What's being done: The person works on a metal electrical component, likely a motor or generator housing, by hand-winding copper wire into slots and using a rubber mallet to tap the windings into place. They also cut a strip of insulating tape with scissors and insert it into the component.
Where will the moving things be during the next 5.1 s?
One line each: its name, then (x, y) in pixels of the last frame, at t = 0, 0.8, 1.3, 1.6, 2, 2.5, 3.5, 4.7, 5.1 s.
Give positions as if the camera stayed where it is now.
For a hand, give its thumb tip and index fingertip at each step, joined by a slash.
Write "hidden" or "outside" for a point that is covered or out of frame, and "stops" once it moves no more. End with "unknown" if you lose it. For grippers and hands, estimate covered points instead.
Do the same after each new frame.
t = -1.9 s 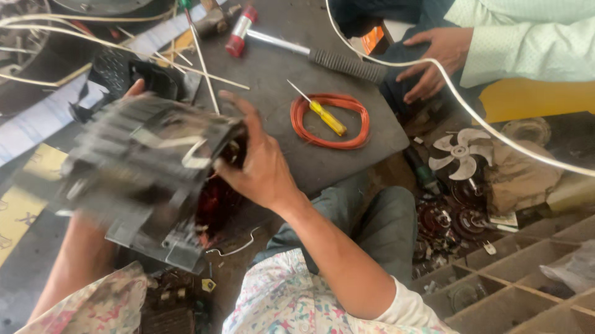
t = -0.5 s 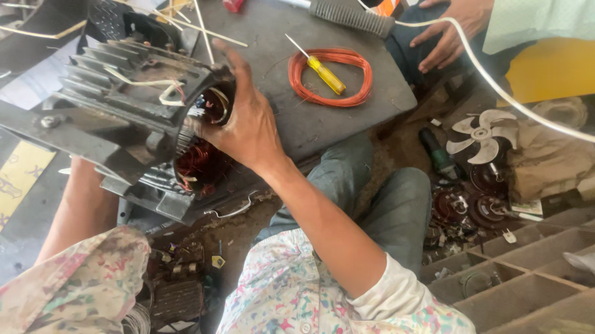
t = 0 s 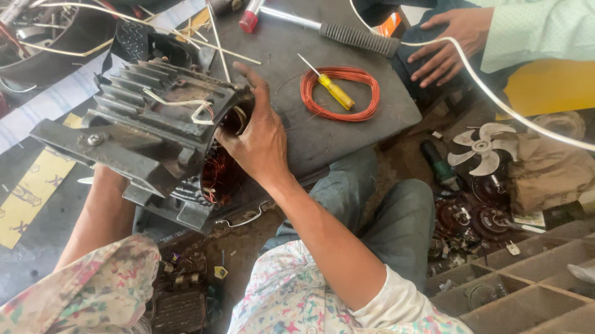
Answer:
finned metal motor housing: (153, 139) (160, 136) (157, 128) (162, 120) (158, 132) (153, 136) (174, 133) (180, 132) (198, 124)
left hand: (141, 101)/(153, 87) (140, 99)/(152, 89) (142, 95)/(156, 87) (147, 94)/(161, 88) (153, 91)/(166, 88) (150, 91)/(164, 90) (152, 113)/(163, 116) (143, 103)/(161, 110) (158, 97)/(160, 86)
right hand: (214, 123)/(244, 63) (225, 130)/(241, 67) (233, 131)/(238, 119) (234, 121)/(240, 115) (229, 126)/(232, 120) (220, 127)/(250, 64) (232, 136)/(224, 128) (233, 126)/(215, 122) (307, 56)/(305, 43)

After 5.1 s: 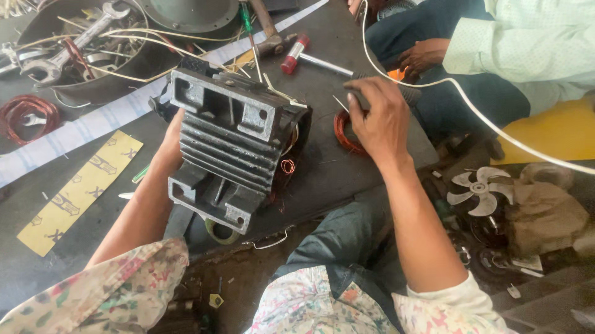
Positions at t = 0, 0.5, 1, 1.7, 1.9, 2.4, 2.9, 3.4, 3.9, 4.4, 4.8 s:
finned metal motor housing: (232, 147) (224, 118) (200, 128) (204, 123) (214, 130) (231, 126) (224, 125) (218, 120) (221, 117) stops
red-tipped mallet with grey grip: (349, 73) (338, 62) (366, 127) (389, 210) (407, 255) (374, 260) (418, 241) (325, 162) (295, 149) stops
left hand: (202, 120)/(204, 111) (197, 110)/(205, 104) (176, 110)/(181, 104) (179, 118)/(183, 101) (137, 117)/(163, 98) (139, 152)/(177, 102) (142, 145)/(183, 95) (137, 155)/(176, 106) (137, 155)/(167, 111) stops
right hand: (350, 99)/(350, 88) (345, 66)/(343, 54) (385, 159)/(383, 125) (395, 230)/(387, 213) (399, 261)/(390, 260) (415, 302)/(391, 284) (511, 308)/(476, 246) (372, 222)/(353, 166) (328, 197)/(303, 148) (319, 191)/(293, 141) (329, 190)/(303, 145)

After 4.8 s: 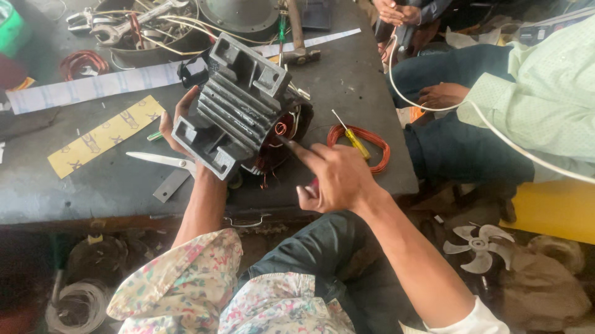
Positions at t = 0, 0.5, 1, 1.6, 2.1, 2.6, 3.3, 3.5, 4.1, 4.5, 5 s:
finned metal motor housing: (239, 109) (237, 107) (236, 108) (232, 106) (234, 116) (234, 120) (240, 126) (239, 125) (241, 125) (239, 126) (241, 119)
red-tipped mallet with grey grip: (285, 142) (409, 201) (349, 89) (331, 73) (330, 70) (330, 70) (330, 70) (330, 70) (330, 70) (343, 80) (362, 141)
left hand: (160, 113)/(196, 88) (157, 100)/(198, 84) (217, 153)/(210, 137) (258, 159)/(236, 151) (259, 168)/(251, 167) (262, 176)/(254, 169) (266, 182)/(255, 172) (265, 179)/(257, 171) (264, 177)/(255, 173) (261, 175)/(255, 169) (274, 167)/(249, 160)
right hand: (304, 188)/(293, 142) (498, 260)/(451, 216) (358, 116)/(358, 86) (330, 118)/(328, 87) (278, 146)/(270, 140) (276, 148)/(274, 145) (281, 151)/(274, 150) (283, 150)/(278, 151) (323, 116)/(323, 112) (347, 93)/(350, 80) (372, 157)/(364, 151)

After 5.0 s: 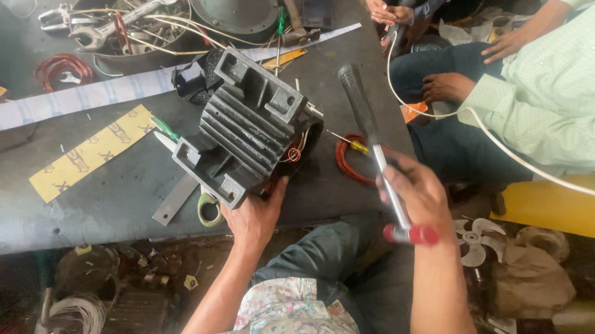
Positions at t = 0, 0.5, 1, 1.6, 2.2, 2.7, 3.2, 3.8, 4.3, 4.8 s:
red-tipped mallet with grey grip: (379, 156) (374, 283) (354, 264) (314, 204) (323, 194) (318, 193) (318, 192) (313, 199) (315, 196) (344, 197)
left hand: (283, 179)/(256, 172) (280, 186)/(262, 181) (276, 190)/(265, 191) (273, 191)/(261, 195) (273, 192)/(261, 190) (274, 190)/(265, 188) stops
right hand: (388, 170)/(376, 161) (366, 289)/(360, 284) (377, 304)/(360, 251) (312, 231)/(315, 194) (320, 222)/(328, 185) (316, 219)/(322, 183) (318, 224)/(324, 186) (308, 227)/(312, 190) (313, 225)/(318, 189) (340, 221)/(349, 181)

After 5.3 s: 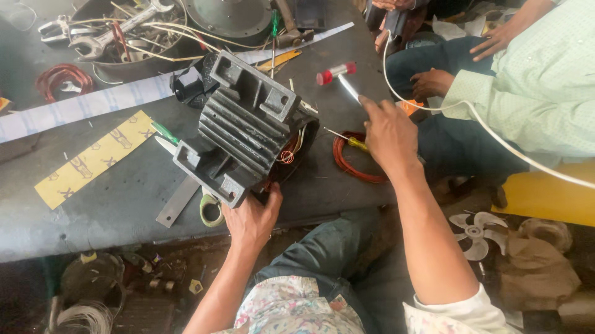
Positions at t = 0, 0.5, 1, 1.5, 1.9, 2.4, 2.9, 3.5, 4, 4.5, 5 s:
finned metal motor housing: (244, 131) (244, 130) (246, 132) (250, 132) (249, 133) (246, 135) (268, 123) (306, 133) (297, 132) (288, 131) (306, 135)
red-tipped mallet with grey grip: (361, 100) (378, 114) stops
left hand: (275, 186)/(261, 180) (276, 188)/(261, 179) (276, 191)/(264, 179) (274, 202)/(263, 182) (230, 216)/(195, 140) (251, 214)/(214, 153) (310, 253)/(249, 188) (271, 203)/(261, 159) (277, 186)/(275, 166) (268, 202)/(265, 189) (264, 231)/(266, 220)
right hand: (368, 122)/(364, 96) (284, 171)/(285, 162) (280, 163)/(280, 155) (303, 174)/(303, 167) (270, 233)/(288, 191) (245, 221)/(288, 159) (317, 123)/(310, 95) (356, 117)/(349, 95) (350, 114)/(349, 95) (276, 182)/(299, 134) (309, 208)/(311, 196)

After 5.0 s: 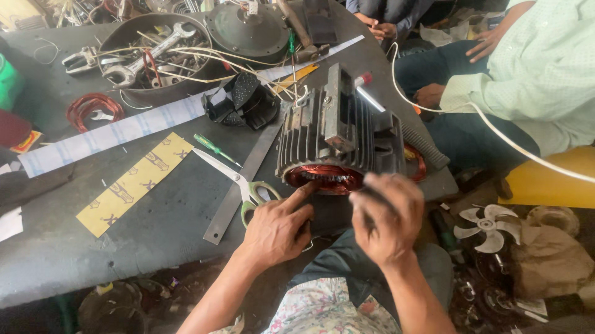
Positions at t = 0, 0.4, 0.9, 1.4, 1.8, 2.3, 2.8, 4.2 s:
red-tipped mallet with grey grip: (386, 113) (386, 113) (386, 113) (386, 113) (386, 113) (386, 113) (389, 112) (349, 216)
left hand: (304, 230)/(304, 219) (306, 232)/(303, 222) (312, 228)/(306, 218) (312, 224)/(305, 216) (312, 226)/(307, 218) (306, 194)/(275, 135) (303, 181)/(281, 116) (296, 169)/(277, 115)
right hand: (351, 200)/(354, 188) (326, 190)/(327, 181) (327, 186)/(328, 178) (328, 187)/(329, 175) (326, 187)/(327, 177) (347, 198)/(345, 195) (393, 125)/(398, 109) (353, 241)/(352, 207)

